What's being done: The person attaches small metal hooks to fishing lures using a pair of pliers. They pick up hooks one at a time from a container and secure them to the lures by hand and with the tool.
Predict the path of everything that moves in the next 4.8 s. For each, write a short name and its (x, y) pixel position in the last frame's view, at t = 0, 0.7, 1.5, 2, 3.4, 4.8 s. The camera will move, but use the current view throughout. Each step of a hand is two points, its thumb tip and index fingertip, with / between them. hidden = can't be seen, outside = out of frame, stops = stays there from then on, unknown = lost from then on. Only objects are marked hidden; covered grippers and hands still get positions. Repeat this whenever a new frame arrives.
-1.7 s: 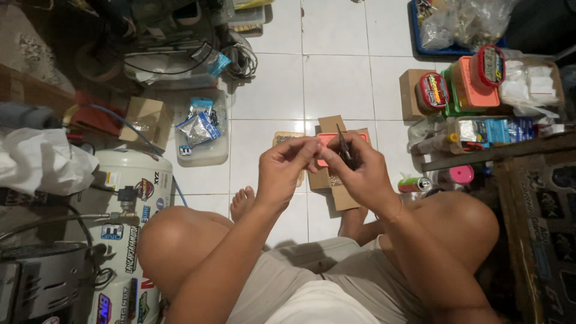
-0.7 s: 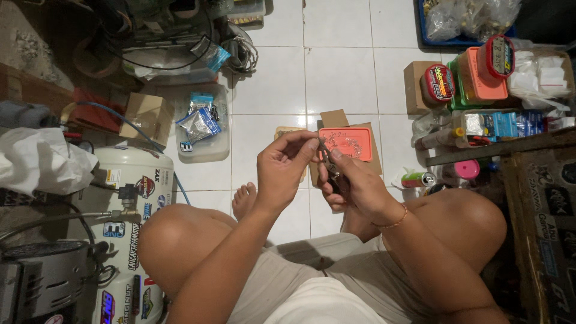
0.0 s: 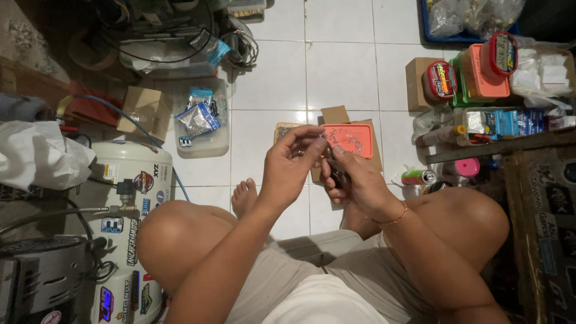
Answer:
left hand: (324, 140)/(326, 134) (316, 137)/(319, 131) (316, 139)/(318, 132) (312, 141)/(314, 133) (311, 137)/(313, 131) (313, 142)/(317, 132)

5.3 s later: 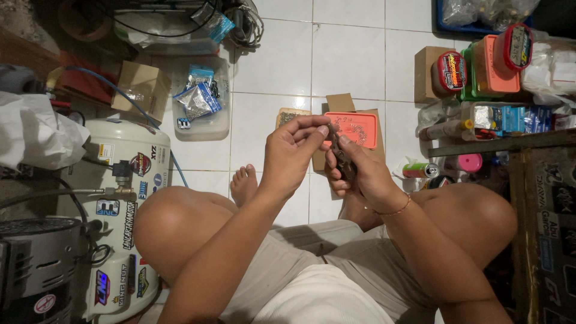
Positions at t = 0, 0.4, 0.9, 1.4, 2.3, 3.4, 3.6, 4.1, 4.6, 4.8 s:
dark-handled needle-nose pliers: (341, 155) (342, 153) (343, 153) (365, 137) (339, 130) (345, 89) (362, 115) (376, 124) (371, 133) (368, 137)
small metal fishing lure piece: (328, 126) (329, 125) (330, 125) hidden hidden hidden (329, 124) (346, 133) (343, 136) (331, 129)
left hand: (324, 130)/(326, 118) (325, 128)/(326, 117) (327, 128)/(327, 119) (320, 121)/(317, 112) (313, 114)/(313, 107) (309, 112)/(305, 100) (326, 129)/(323, 118) (340, 142)/(347, 137) (341, 141)/(342, 135) (328, 137)/(327, 124)
right hand: (342, 136)/(330, 163) (344, 135)/(331, 162) (345, 135)/(330, 167) (365, 115)/(352, 143) (335, 133)/(336, 132) (316, 99)/(319, 101) (330, 120)/(336, 120) (351, 127)/(352, 136) (348, 134)/(346, 142) (350, 131)/(344, 119)

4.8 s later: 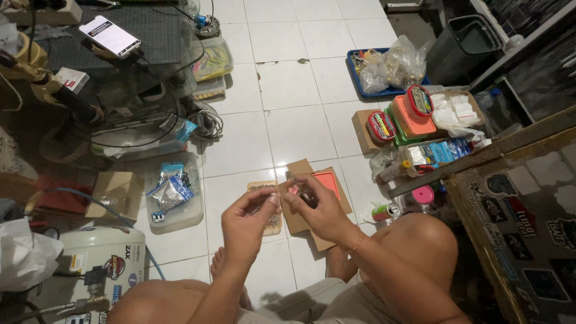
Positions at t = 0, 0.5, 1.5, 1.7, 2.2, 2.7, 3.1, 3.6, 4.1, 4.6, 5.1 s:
dark-handled needle-nose pliers: (306, 194) (281, 203) (279, 200) (279, 200) (276, 202) (276, 204) (278, 206) (282, 213) (280, 207) (279, 208) (288, 212)
left hand: (275, 201)/(272, 191) (266, 197)/(260, 191) (269, 195)/(262, 189) (267, 194)/(261, 188) (270, 193)/(262, 188) (270, 196)/(264, 189) (267, 198)/(263, 192) (266, 196)/(263, 190) (266, 198)/(264, 192) (267, 199)/(266, 195) (270, 195)/(263, 189)
right hand: (290, 192)/(285, 184) (284, 208)/(269, 191) (286, 204)/(272, 187) (284, 205)/(270, 187) (281, 204)/(268, 185) (280, 205)/(269, 184) (280, 205)/(279, 208) (281, 201)/(279, 217) (279, 203)/(280, 212) (279, 206)/(283, 213) (283, 200)/(280, 215)

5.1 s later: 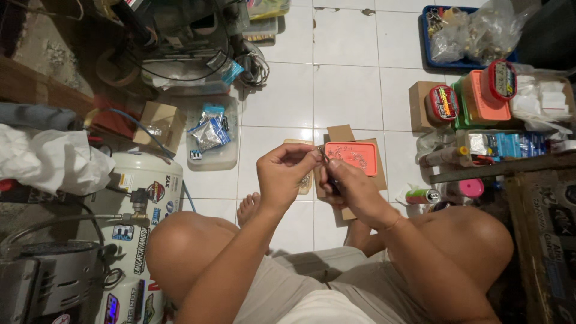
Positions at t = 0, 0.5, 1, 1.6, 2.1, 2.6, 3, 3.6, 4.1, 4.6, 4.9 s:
dark-handled needle-nose pliers: (332, 176) (349, 164) (385, 127) (355, 156) (353, 161) (349, 169) (348, 165) (351, 157) (333, 145) (346, 178) (340, 184)
right hand: (330, 163)/(322, 178) (346, 152)/(338, 160) (381, 123)/(375, 133) (355, 159)/(354, 151) (353, 163)/(351, 156) (353, 169)/(349, 166) (353, 168)/(351, 168) (349, 156)/(353, 156) (323, 154)/(320, 132) (345, 158)/(331, 167) (340, 166)/(318, 193)

